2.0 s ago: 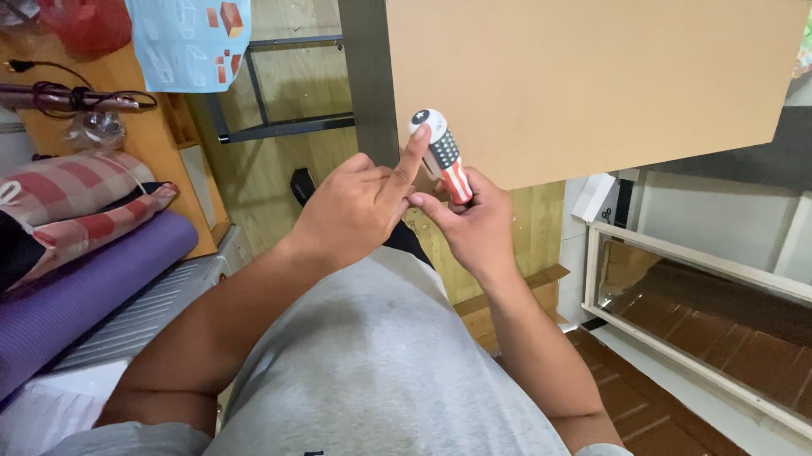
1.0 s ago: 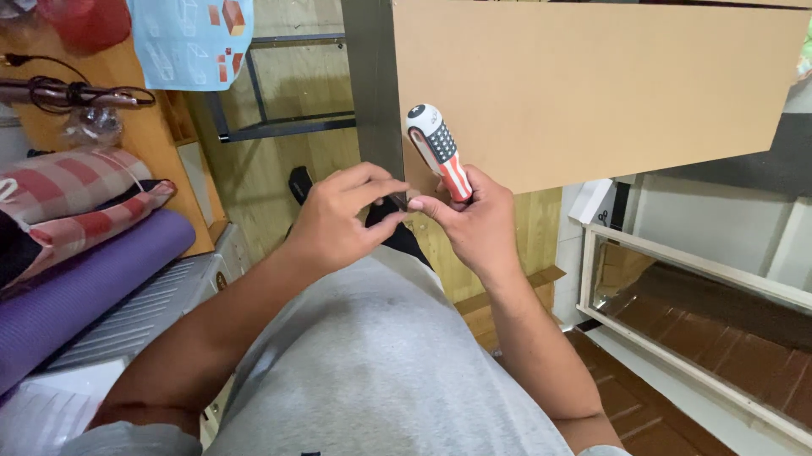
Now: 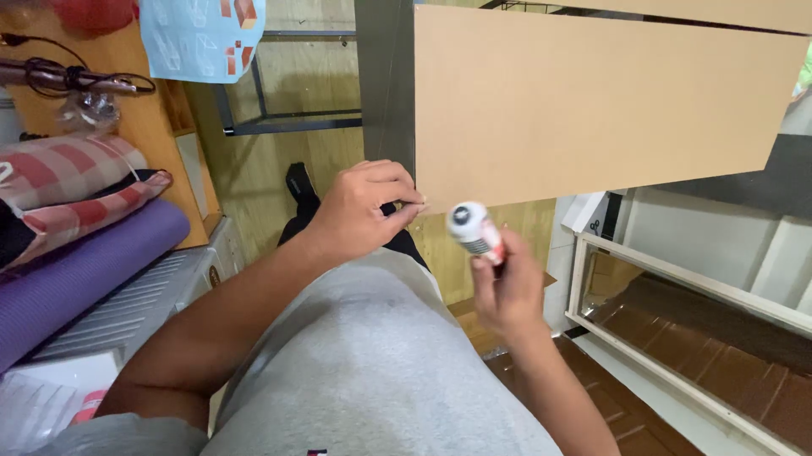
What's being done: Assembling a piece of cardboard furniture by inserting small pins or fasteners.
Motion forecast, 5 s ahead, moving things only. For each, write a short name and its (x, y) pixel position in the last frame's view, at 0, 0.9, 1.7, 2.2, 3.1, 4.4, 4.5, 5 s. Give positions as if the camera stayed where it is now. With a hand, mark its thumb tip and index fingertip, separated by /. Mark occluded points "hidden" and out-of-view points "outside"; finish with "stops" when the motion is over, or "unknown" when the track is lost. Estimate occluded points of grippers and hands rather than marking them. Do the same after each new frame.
stars-and-stripes screwdriver: (478, 236) (458, 221) (480, 249) (511, 220) (480, 233) (462, 226) (459, 220) (445, 228)
left hand: (419, 209)/(418, 204) (421, 209)/(420, 199) (420, 205)/(419, 199) (426, 237)/(422, 171) (428, 215)/(422, 166) (425, 215)/(417, 166) stops
right hand: (479, 249)/(488, 227) (473, 253)/(479, 233) (473, 260)/(481, 241) (504, 251)/(516, 232) (468, 249)/(475, 227) (469, 245)/(475, 228) (466, 247)/(474, 230) (466, 254)/(471, 239)

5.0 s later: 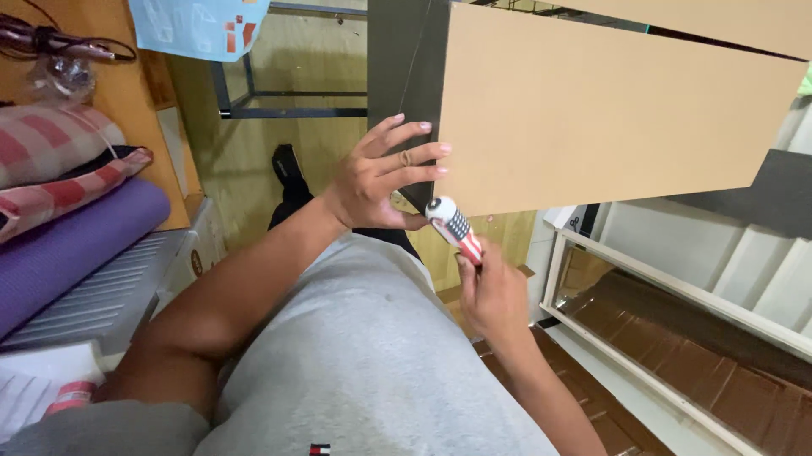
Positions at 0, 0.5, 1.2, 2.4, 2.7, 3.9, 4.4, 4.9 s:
stars-and-stripes screwdriver: (455, 231) (486, 245) (510, 266) (497, 258) (538, 242) (545, 271) (493, 252) (476, 248)
left hand: (436, 214)/(442, 172) (429, 215)/(442, 172) (428, 213)/(442, 171) (429, 213)/(440, 173) (426, 230)/(417, 160) (425, 218)/(425, 175) (419, 215)/(439, 165) (418, 216)/(441, 164)
right hand: (475, 258)/(481, 243) (477, 254)/(484, 240) (482, 268)/(490, 254) (468, 264)/(476, 246) (512, 261)/(517, 262) (513, 285)/(513, 270) (483, 274)/(489, 269) (476, 275)/(481, 263)

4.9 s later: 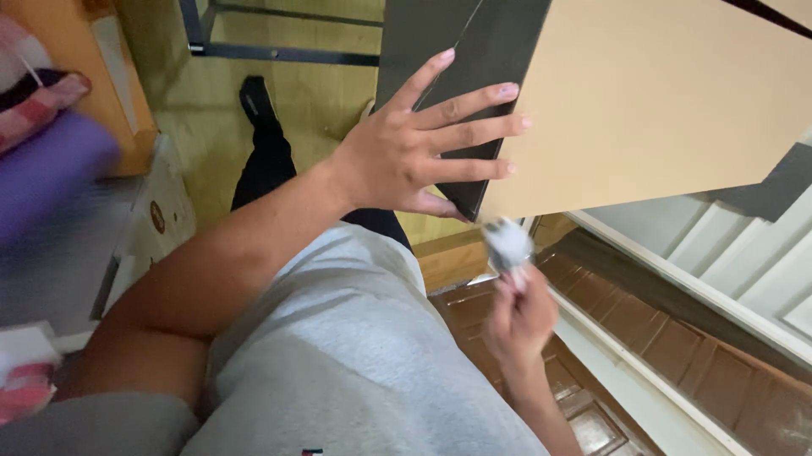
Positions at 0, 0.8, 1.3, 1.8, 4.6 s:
stars-and-stripes screwdriver: (509, 252) (581, 257) (545, 256) (528, 256) (576, 199)
left hand: (463, 226)/(509, 175) (511, 236)/(517, 236) (611, 268)/(650, 223) (692, 236)/(765, 194) outside
right hand: (507, 283)/(514, 270) (566, 273)/(560, 264) unknown

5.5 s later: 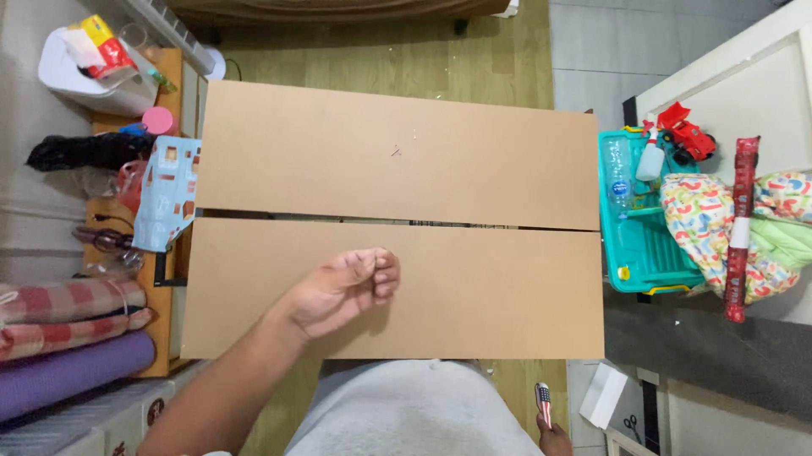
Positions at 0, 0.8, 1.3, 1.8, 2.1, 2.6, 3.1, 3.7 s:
stars-and-stripes screwdriver: (543, 404) (549, 397) (528, 413) (505, 437) (516, 424) (537, 436) (635, 382) (640, 223)
small metal nail: (396, 152) (396, 152) (396, 152) (396, 150) (393, 147) (414, 150) (419, 222) hidden
left hand: (371, 254)/(377, 270) (404, 297)/(414, 288) (529, 388)/(552, 350) (394, 161)/(386, 144) (397, 152)/(388, 150) (406, 150)/(401, 146) (403, 230)/(401, 218) (180, 235)/(173, 235)
right hand: (537, 411)/(543, 428) (545, 406)/(550, 426) (518, 444)/(520, 450) outside (508, 444)/(512, 442) (531, 443)/outside (622, 390)/(617, 399) (616, 243)/(611, 229)

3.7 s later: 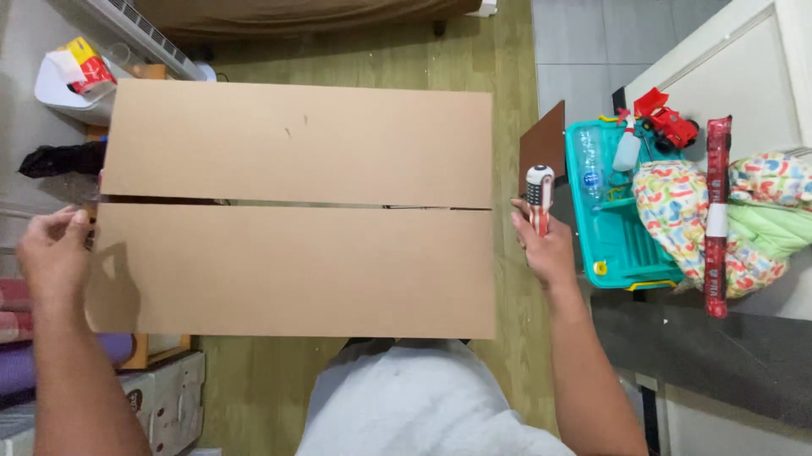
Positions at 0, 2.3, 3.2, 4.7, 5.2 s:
stars-and-stripes screwdriver: (539, 199) (532, 208) (579, 225) (709, 243) (630, 105)
small metal nail: hidden hidden hidden (477, 180) (512, 207)
left hand: (86, 218)/(81, 219) (99, 210)/(116, 210) (83, 227)/(79, 227) (464, 188)/(459, 187) (506, 218)/(496, 215)
right hand: (515, 220)/(514, 207) (503, 231)/(505, 212) (545, 244)/(553, 225) (702, 262)/(691, 266) (638, 126)/(627, 133)

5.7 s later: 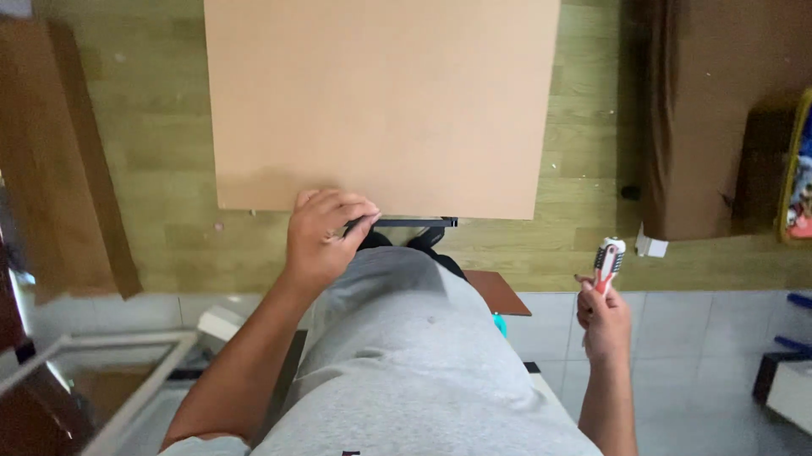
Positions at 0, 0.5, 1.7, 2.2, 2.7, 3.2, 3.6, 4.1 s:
stars-and-stripes screwdriver: (608, 266) (621, 242) (542, 252) (541, 253) (545, 250) (545, 215) (553, 143) (551, 59)
tan backing board: (296, 108) (296, 108) (367, 75) (391, 64) (398, 57) outside outside outside
tan backing board: (463, 108) (463, 108) (553, 86) (556, 81) (551, 66) (542, 18) outside outside
left hand: (375, 217)/(372, 211) (360, 229)/(363, 220) (380, 221)/(389, 209) (383, 219)/(390, 206) (389, 215)/(396, 205) (385, 222)/(399, 208) (390, 215)/(397, 202) (392, 216)/(393, 207)
right hand: (584, 286)/(577, 282) (570, 255)/(583, 249) (511, 222)/(528, 213) (518, 219)/(540, 210) (525, 221)/(542, 209) (530, 219)/(542, 174) (553, 166)/(559, 102) (554, 86)/(567, 21)

